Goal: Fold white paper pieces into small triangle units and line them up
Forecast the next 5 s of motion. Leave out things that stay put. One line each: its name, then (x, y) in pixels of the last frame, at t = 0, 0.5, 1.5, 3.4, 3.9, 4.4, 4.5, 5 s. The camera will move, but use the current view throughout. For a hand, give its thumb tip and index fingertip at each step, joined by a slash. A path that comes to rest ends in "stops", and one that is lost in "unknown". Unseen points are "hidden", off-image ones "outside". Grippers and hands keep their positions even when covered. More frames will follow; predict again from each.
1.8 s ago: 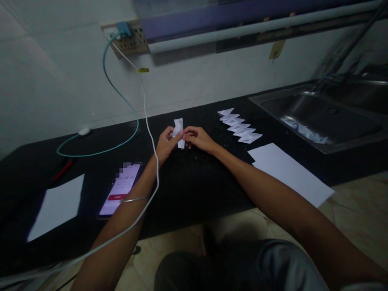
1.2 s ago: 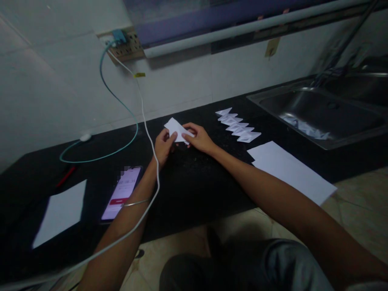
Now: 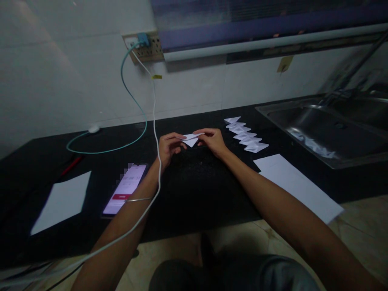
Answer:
left hand: (182, 138)/(185, 140) (186, 137)/(188, 133) (192, 140)/(190, 146) unknown
right hand: (196, 135)/(194, 133) (198, 134)/(196, 130) (197, 139)/(191, 135) (197, 131)/(201, 137) (196, 133)/(199, 140) (196, 138)/(199, 143) (195, 137)/(198, 143) (198, 136)/(200, 133)

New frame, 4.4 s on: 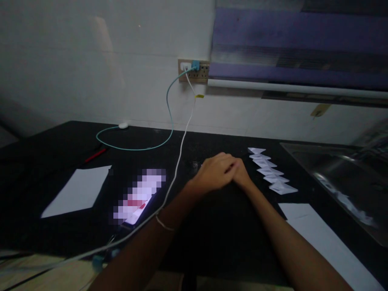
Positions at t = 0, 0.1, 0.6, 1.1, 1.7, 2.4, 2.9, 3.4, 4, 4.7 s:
white folded paper piece: (220, 164) (220, 163) (218, 160) (218, 161) (216, 166) (216, 167) (216, 166) (215, 170) (215, 173) (212, 152)
left hand: (240, 168)/(238, 171) (227, 160)/(225, 159) (216, 158)/(212, 165) (219, 160)/(215, 167) (217, 158)/(215, 165) (217, 160)/(217, 164) (216, 158)/(214, 165) (218, 161)/(216, 168) (216, 157)/(212, 167) (217, 152)/(212, 165)
right hand: (219, 161)/(220, 166) (219, 160)/(219, 166) (222, 160)/(223, 156) (224, 158)/(227, 154) (220, 160)/(221, 158) (218, 159)/(217, 158) (222, 157)/(224, 152) (220, 163)/(222, 160) (218, 161)/(224, 161) (219, 162)/(222, 159)

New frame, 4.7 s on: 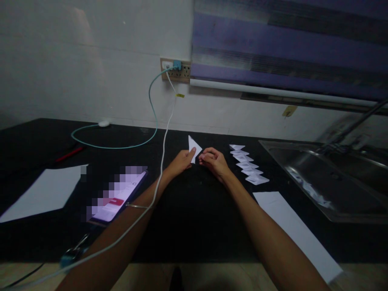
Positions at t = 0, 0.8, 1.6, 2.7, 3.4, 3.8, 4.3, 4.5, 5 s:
white folded paper piece: (194, 148) (192, 148) (193, 147) (190, 144) (195, 147) (193, 144) (197, 153) (196, 155) (198, 159)
left hand: (198, 148)/(195, 161) (200, 148)/(196, 161) (200, 147)/(198, 163) (197, 148)/(193, 157) (201, 150)/(196, 160) (199, 145)/(197, 159) (194, 147)/(190, 154) (196, 148)/(191, 156) (202, 154)/(194, 155)
right hand: (200, 157)/(203, 154) (199, 159)/(200, 155) (198, 157)/(197, 155) (199, 154)/(202, 155) (196, 158)/(196, 159) (196, 156)/(195, 160) (200, 154)/(201, 150) (196, 156)/(201, 153) (198, 159)/(200, 157)

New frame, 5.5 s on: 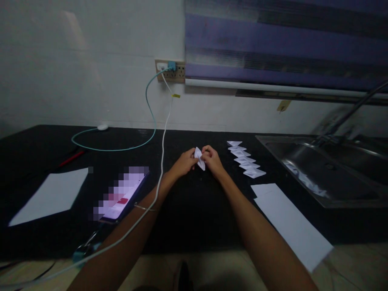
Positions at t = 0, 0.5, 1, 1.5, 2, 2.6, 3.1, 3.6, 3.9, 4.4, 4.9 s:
white folded paper piece: (199, 158) (197, 153) (192, 153) (193, 157) (192, 158) (194, 154) (196, 153) (196, 154) (194, 151) (196, 148) (197, 153)
left hand: (199, 159)/(200, 157) (196, 156)/(199, 152) (194, 153)/(197, 149) (196, 156)/(196, 152) (193, 153)/(192, 151) (195, 145)/(199, 153) (195, 144)/(198, 157) (196, 148)/(196, 158) (195, 146)/(194, 154) (195, 150)/(196, 154) (199, 154)/(199, 156)
right hand: (201, 157)/(202, 153) (198, 154)/(199, 157) (216, 144)/(216, 150) (203, 145)/(207, 153) (194, 156)/(195, 154) (200, 150)/(196, 148) (196, 150)/(197, 154) (198, 149)/(199, 154) (198, 148)/(200, 149) (199, 148)/(204, 146) (198, 153)/(199, 151)

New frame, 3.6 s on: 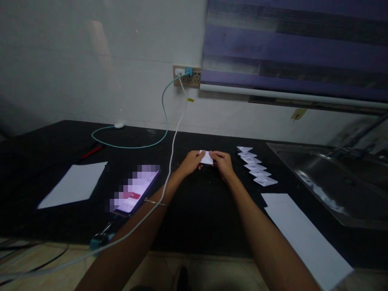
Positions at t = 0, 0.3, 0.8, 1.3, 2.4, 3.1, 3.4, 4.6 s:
left hand: (206, 152)/(206, 161) (205, 149)/(204, 157) (205, 153)/(205, 157) (209, 157)/(209, 159) (205, 155)/(204, 150) (200, 154)/(200, 151) (201, 152)/(201, 151) (206, 149)/(206, 158)
right hand: (209, 152)/(209, 157) (208, 151)/(210, 152) (210, 151)/(214, 149) (208, 156)/(208, 154) (208, 155)/(210, 151) stops

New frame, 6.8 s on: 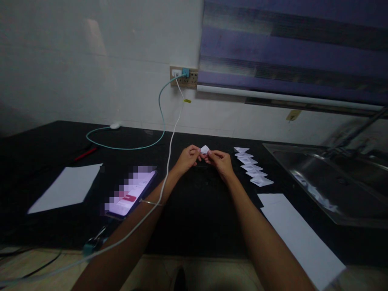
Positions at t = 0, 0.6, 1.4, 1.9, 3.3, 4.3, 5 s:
white folded paper piece: (205, 151) (205, 151) (202, 152) (198, 155) (201, 160) (203, 157) (205, 157)
left hand: (203, 149)/(201, 154) (201, 150)/(202, 155) (207, 154)/(202, 161) (205, 154)/(202, 164) (206, 156)/(203, 159) (200, 162)/(205, 155) (207, 153)/(205, 164)
right hand: (207, 152)/(206, 154) (207, 153)/(210, 150) (205, 155)/(204, 155) (201, 157)/(201, 157) (201, 163)/(201, 171) (203, 160)/(202, 158) (207, 158)/(200, 154)

